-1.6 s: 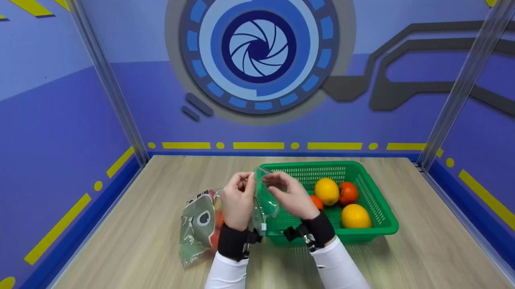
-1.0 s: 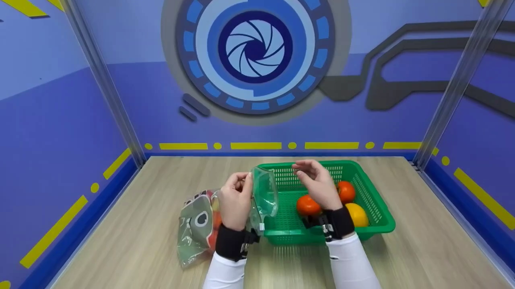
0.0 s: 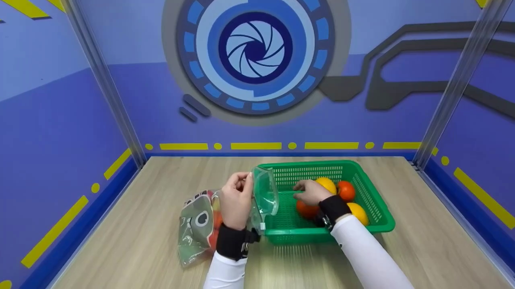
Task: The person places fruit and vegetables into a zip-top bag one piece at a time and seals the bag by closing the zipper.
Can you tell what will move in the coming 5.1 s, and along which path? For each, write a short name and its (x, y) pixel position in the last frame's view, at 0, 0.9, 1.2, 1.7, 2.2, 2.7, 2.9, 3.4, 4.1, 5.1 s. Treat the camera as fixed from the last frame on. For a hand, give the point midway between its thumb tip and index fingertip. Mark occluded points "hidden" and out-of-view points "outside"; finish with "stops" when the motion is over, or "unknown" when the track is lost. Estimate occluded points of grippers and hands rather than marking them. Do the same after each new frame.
red tomato: (307, 208) (303, 212) (300, 207) (297, 188) (291, 178) (268, 189) (263, 192) (257, 197) hidden hidden
right hand: (297, 195) (297, 215) (295, 209) (294, 186) (289, 171) (265, 181) (257, 186) (248, 196) (253, 209) (255, 191)

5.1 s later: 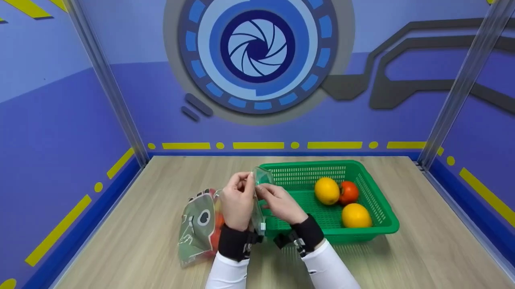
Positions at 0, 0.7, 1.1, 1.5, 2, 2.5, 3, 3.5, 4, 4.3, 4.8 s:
yellow-orange citrus fruit: (327, 191) (327, 191) (327, 191) (327, 191) (323, 193) (320, 202) (316, 196) (300, 189) (284, 184) (272, 188) (261, 191)
right hand: (257, 191) (286, 173) (303, 167) (312, 172) (316, 189) (313, 200) (309, 193) (294, 184) (282, 177) (270, 182) (259, 187)

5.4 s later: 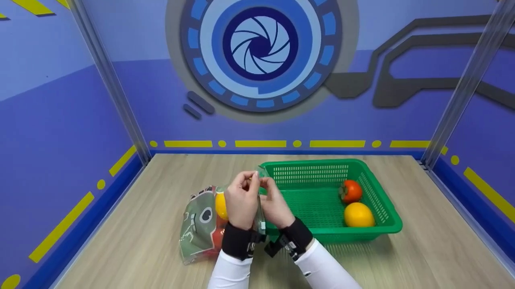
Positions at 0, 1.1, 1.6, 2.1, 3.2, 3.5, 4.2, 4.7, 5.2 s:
red-orange persimmon: (351, 191) (351, 191) (351, 191) (351, 191) (351, 191) (348, 194) (342, 190) (340, 187) (341, 173)
right hand: (255, 192) (253, 192) (261, 191) (285, 177) (347, 173) (343, 180) (340, 190) (338, 188) (341, 175)

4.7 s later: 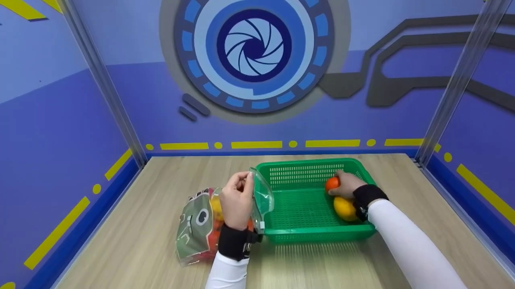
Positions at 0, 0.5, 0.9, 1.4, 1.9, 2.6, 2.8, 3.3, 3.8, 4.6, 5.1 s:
red-orange persimmon: (334, 185) (335, 172) (334, 165) (310, 171) (272, 182) hidden hidden hidden hidden hidden hidden
right hand: (334, 187) (337, 174) (328, 165) (305, 168) (267, 181) (250, 195) (251, 197) (251, 197) (249, 195) (264, 187) (289, 170)

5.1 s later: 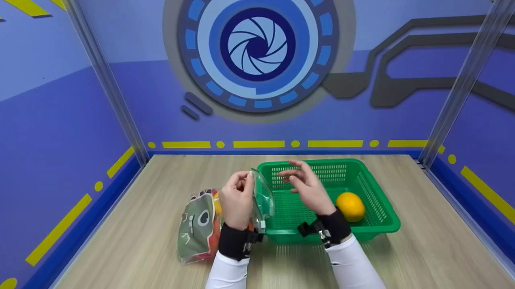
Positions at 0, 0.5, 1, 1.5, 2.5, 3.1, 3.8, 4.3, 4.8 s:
yellow-orange citrus fruit: (350, 207) (350, 207) (350, 207) (350, 207) (345, 206) (344, 198) (316, 184) (282, 189) (263, 191)
right hand: (292, 171) (343, 161) (340, 169) (340, 193) (338, 204) (336, 193) (310, 178) (279, 181) (260, 186)

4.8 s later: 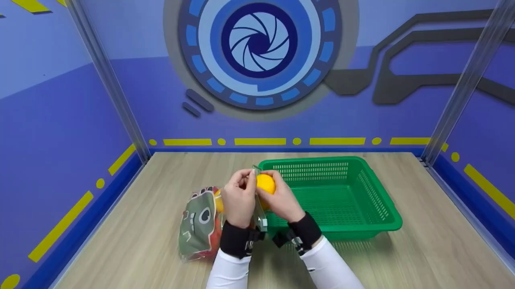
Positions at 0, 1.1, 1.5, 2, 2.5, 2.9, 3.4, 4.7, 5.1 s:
clear zip-top bag with green cartoon print: (216, 218) (214, 217) (214, 217) (214, 218) (215, 215) (221, 192) (219, 178) (224, 184) (223, 184)
yellow-orange citrus fruit: (220, 203) (217, 201) (216, 201) (215, 201) (210, 195) (206, 189) (207, 162) (213, 175) (219, 177)
red-orange persimmon: hidden hidden hidden hidden hidden (237, 208) (233, 190) (236, 202) (239, 204)
yellow-orange citrus fruit: (265, 189) (255, 191) (254, 194) (253, 195) (246, 199) (232, 173) (233, 167) (240, 176) (243, 177)
left hand: (258, 174) (255, 174) (253, 173) (250, 173) (233, 167) (199, 145) (184, 137) (228, 197) (220, 194)
right hand: (261, 184) (259, 191) (275, 185) (271, 198) (266, 186) (252, 154) (240, 131) (242, 139) (243, 141)

